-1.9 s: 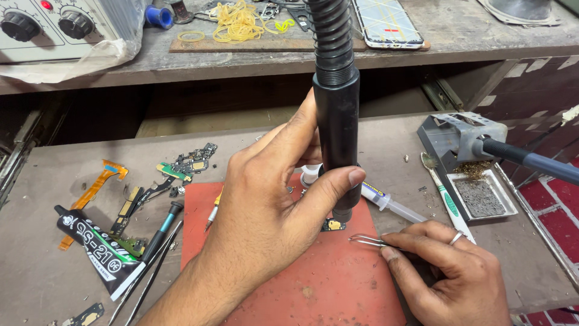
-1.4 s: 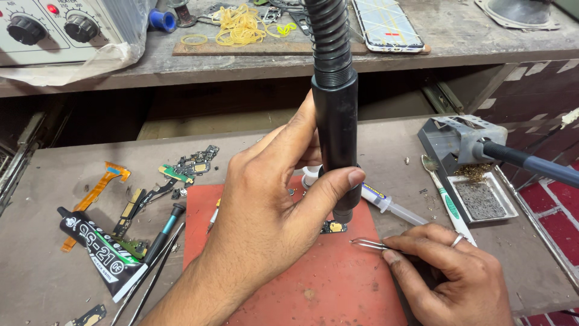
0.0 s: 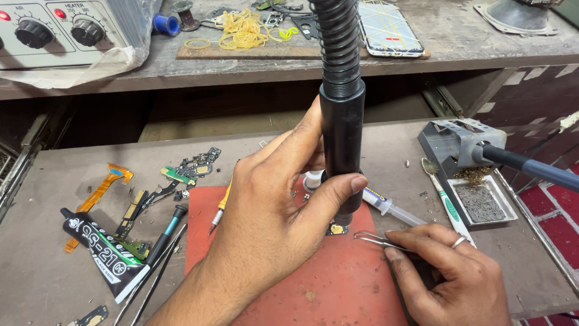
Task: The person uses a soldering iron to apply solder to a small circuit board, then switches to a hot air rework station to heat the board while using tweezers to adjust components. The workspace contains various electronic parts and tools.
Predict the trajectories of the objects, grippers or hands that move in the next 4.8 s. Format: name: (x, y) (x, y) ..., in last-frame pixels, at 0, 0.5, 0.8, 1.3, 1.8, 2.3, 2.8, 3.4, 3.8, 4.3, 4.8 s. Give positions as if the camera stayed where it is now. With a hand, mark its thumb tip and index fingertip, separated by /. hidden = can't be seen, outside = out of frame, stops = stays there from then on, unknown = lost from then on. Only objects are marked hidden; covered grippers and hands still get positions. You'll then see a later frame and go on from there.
curved metal tweezers: (391, 244) (392, 243) (394, 244) (393, 247) (394, 246) (394, 246) (394, 246) (387, 260) stops
left hand: (359, 181)/(330, 81) (360, 181)/(331, 80) (359, 182)/(331, 81) (361, 181)/(333, 80) (360, 183)/(334, 79) (360, 182)/(333, 79) (349, 175)/(316, 78) (352, 177)/(323, 76) stops
right hand: (397, 256)/(397, 236) (398, 255)/(400, 236) (399, 256)/(400, 237) (399, 258)/(398, 239) (399, 255)/(398, 238) (398, 256)/(399, 240) (399, 256)/(398, 238) (379, 260)/(383, 239) stops

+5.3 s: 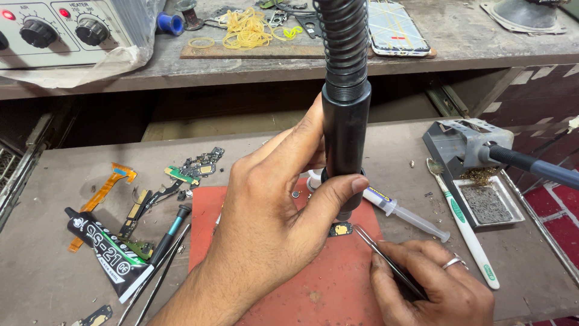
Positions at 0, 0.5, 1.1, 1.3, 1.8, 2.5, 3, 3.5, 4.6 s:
black hot air gun handpiece: (346, 139) (345, 140) (341, 136) (338, 135) (332, 133) (335, 134) stops
left hand: (360, 182)/(335, 80) (360, 183)/(333, 82) (359, 181)/(328, 81) (357, 179)/(323, 83) (355, 173)/(316, 84) (356, 177)/(320, 86) stops

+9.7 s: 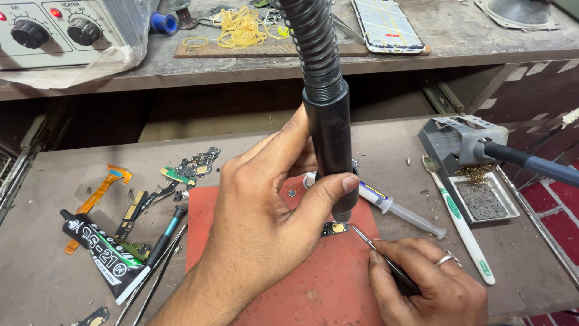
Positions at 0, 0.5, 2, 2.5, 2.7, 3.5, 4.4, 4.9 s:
black hot air gun handpiece: (332, 139) (335, 145) (336, 148) (332, 146) (333, 147) (301, 142) stops
left hand: (352, 180)/(321, 92) (354, 182)/(328, 98) (351, 187)/(328, 97) (348, 189)/(318, 98) (345, 187)/(317, 99) (319, 167)/(304, 118) (319, 168)/(306, 139) (318, 167)/(306, 133)
right hand: (376, 261)/(382, 241) (376, 261)/(381, 241) (377, 261)/(383, 243) (375, 261)/(381, 244) (374, 260)/(382, 243) (375, 259)/(381, 245) (374, 259)/(381, 244) (384, 251)/(388, 236)

